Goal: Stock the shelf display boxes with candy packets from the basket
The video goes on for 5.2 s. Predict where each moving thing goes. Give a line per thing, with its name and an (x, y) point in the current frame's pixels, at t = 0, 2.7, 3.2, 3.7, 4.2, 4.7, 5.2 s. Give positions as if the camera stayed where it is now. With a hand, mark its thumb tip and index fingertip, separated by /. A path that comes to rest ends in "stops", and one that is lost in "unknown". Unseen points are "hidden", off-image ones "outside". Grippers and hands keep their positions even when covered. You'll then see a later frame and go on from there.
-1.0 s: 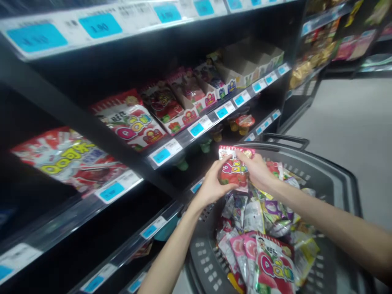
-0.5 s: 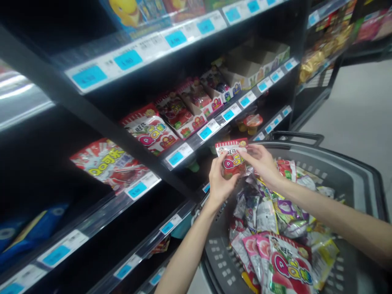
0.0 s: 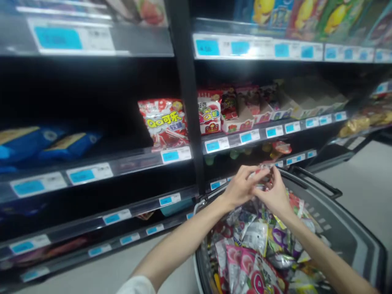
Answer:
red strawberry QQ candy packet: (265, 173) (231, 114) stops
purple grape QQ candy packet: hidden (298, 233) (298, 233) (291, 235) (268, 187) (248, 179) (254, 189)
left hand: (256, 183)/(268, 169) (249, 213)/(253, 210) (248, 212)/(251, 209) (249, 214)/(253, 210) (254, 189)/(253, 192) (243, 162)/(240, 155) (258, 172)/(261, 166)
right hand: (247, 185)/(262, 164) (314, 226)/(297, 221) (311, 226)/(305, 223) (301, 227)/(299, 229) (283, 186)/(279, 186) (260, 200)/(254, 203) (270, 190)/(266, 186)

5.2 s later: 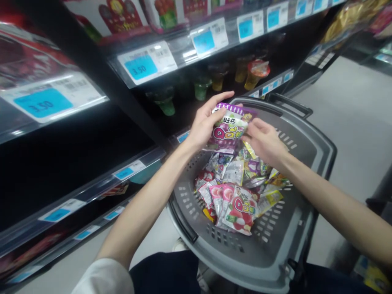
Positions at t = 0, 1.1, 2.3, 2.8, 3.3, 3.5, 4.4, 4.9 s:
purple grape QQ candy packet: (228, 128) (236, 137) (218, 144) (196, 141) (201, 144) (199, 146) (200, 145) (204, 141)
left hand: (230, 102)/(233, 93) (227, 110)/(229, 103) (207, 100)/(217, 96) unknown
right hand: (247, 124)/(241, 121) (250, 119)/(250, 129) (247, 118)/(239, 137) (215, 168)/(217, 175) (215, 179)/(219, 192) (215, 181)/(216, 192) (215, 181)/(212, 189) (213, 171)/(215, 177)

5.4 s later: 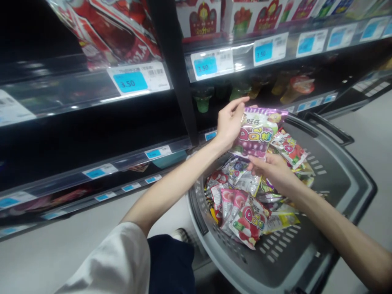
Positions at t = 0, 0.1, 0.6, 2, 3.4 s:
purple grape QQ candy packet: (257, 132) (257, 130) (255, 131) (273, 145) (307, 144)
left hand: (247, 99)/(252, 96) (245, 98)/(250, 94) (243, 96)/(248, 92) (287, 130)/(292, 127) (295, 65)/(313, 61)
right hand: (248, 156)/(249, 167) (251, 155)/(252, 166) (252, 156)/(254, 168) (250, 156)/(262, 140) (289, 138)/(302, 129)

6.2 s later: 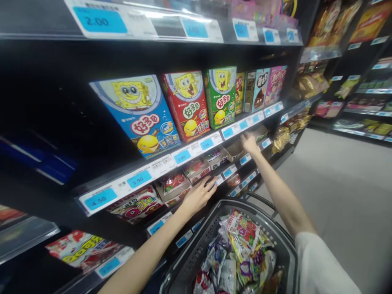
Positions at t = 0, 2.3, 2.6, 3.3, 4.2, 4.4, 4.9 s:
red and white lychee QQ candy packet: hidden outside outside (227, 290) (241, 257) (240, 256) (239, 251)
left hand: (205, 195)/(217, 186) outside unknown
right hand: (235, 135)/(236, 132) outside outside (223, 274)/(234, 271) (252, 250)/(253, 247) (250, 250)/(249, 247) (251, 252)/(249, 250)

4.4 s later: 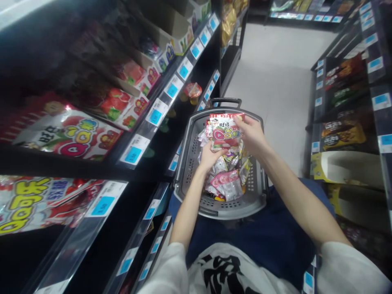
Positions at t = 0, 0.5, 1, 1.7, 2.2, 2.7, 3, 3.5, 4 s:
left hand: (228, 151)/(223, 143) (226, 146)/(213, 131) (226, 148)/(220, 132) (226, 151)/(229, 153) (227, 149)/(227, 147) (227, 148)/(227, 147) (226, 148)/(227, 149) (226, 148)/(227, 150) (227, 146)/(216, 134)
right hand: (232, 116)/(230, 119) (233, 118)/(230, 121) (236, 122)/(239, 125) (231, 120)/(235, 112) (230, 121)/(230, 120) stops

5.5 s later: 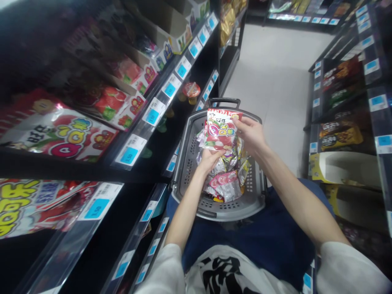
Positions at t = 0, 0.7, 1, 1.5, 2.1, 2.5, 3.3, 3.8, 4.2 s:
red and white lychee QQ candy packet: (220, 130) (219, 128) (230, 132) (229, 128) (227, 122) (233, 123) stops
left hand: (228, 150)/(221, 138) (227, 145)/(221, 138) (227, 149)/(228, 140) (148, 138)/(146, 119) (106, 134)/(103, 120) (108, 134)/(97, 110) (116, 133)/(114, 133) (125, 135)/(107, 129) (127, 133)/(109, 129)
right hand: (231, 118)/(232, 120) (227, 125)/(234, 121) (216, 142)/(228, 133) unknown

